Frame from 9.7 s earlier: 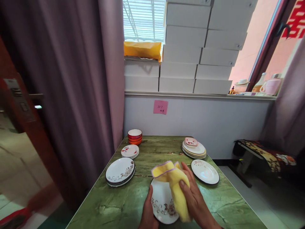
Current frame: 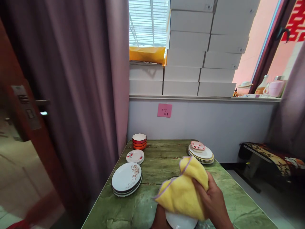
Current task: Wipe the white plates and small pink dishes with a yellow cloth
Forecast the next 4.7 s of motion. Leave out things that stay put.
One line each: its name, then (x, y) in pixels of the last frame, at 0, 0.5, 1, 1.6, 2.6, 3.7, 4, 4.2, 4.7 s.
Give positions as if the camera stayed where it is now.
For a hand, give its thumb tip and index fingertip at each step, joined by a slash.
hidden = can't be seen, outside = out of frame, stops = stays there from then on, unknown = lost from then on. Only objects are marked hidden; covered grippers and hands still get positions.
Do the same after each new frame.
yellow cloth: (185, 191) (175, 197) (181, 192) (182, 190) (176, 191) (178, 192) (168, 196) (169, 201) (168, 186)
white floral plate with dark rim: hidden (181, 207) (176, 204) (174, 195) hidden (172, 193) (175, 193) (177, 194) hidden
right hand: (195, 179)/(197, 172) (181, 195)/(183, 176) (183, 188)/(181, 187) (180, 196)/(176, 195) (184, 194)/(177, 182) (183, 211)/(176, 190) (169, 210)/(169, 198) (169, 217)/(168, 199) (174, 195)/(169, 181)

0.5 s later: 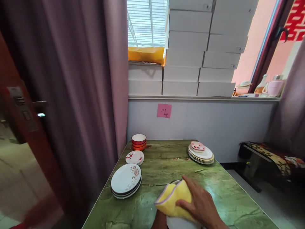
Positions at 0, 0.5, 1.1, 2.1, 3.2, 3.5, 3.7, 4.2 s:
yellow cloth: (175, 200) (181, 195) (183, 192) (176, 194) (179, 194) (169, 199) (169, 204) (168, 188)
white floral plate with dark rim: (181, 210) (177, 206) (175, 197) hidden (172, 195) (175, 195) (177, 196) hidden
left hand: (165, 197)/(169, 189) (165, 190)/(177, 188) (165, 190)/(178, 188) unknown
right hand: (181, 197)/(183, 178) (183, 190)/(181, 189) (180, 198)/(176, 197) (184, 196)/(177, 184) (183, 214)/(176, 192) (169, 212)/(169, 200) (170, 220)/(168, 202) (175, 197)/(169, 183)

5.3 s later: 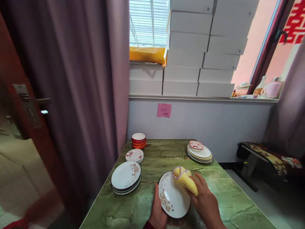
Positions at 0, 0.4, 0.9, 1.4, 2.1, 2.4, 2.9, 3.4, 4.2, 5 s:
yellow cloth: (185, 179) (181, 181) (191, 177) (205, 180) (179, 179) (180, 201) (187, 180) (187, 179) (187, 176) (175, 169)
white floral plate with dark rim: (174, 195) (181, 206) (183, 208) (184, 209) (179, 208) (183, 207) (181, 190) (186, 187) (180, 177) (178, 181)
left hand: (159, 184)/(173, 180) (167, 184)/(182, 185) (170, 187)/(183, 190) (169, 188)/(179, 187) (169, 189)/(183, 196) (172, 191)/(181, 190) (170, 173)/(178, 171) (175, 183)/(179, 182) (171, 167)/(174, 166) (167, 168)/(170, 167)
right hand: (189, 188)/(188, 178) (190, 180)/(196, 167) (191, 187)/(188, 184) (204, 173)/(204, 181) (183, 198)/(182, 188) (180, 200)/(180, 180) (189, 181)/(186, 179) unknown

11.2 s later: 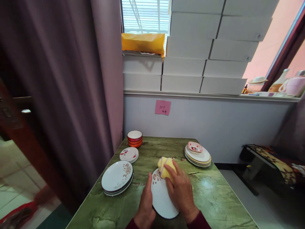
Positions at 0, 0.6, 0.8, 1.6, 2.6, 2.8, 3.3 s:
yellow cloth: (166, 167) (176, 185) (183, 203) (161, 189) (167, 196) (167, 199) (173, 190)
white floral plate with dark rim: (165, 193) (160, 189) (161, 191) (162, 193) (166, 206) (166, 205) (173, 210)
left hand: (154, 174)/(160, 171) (148, 174)/(157, 173) (151, 174)/(160, 173) (152, 177)/(160, 176) (158, 181)/(166, 178) (157, 181)/(166, 179) (163, 189)/(169, 184)
right hand: (170, 180)/(165, 166) (179, 194)/(176, 175) (183, 205)/(185, 198) (164, 202)/(167, 178) (175, 190)/(176, 174) (168, 198)/(167, 184) (179, 167)/(173, 157)

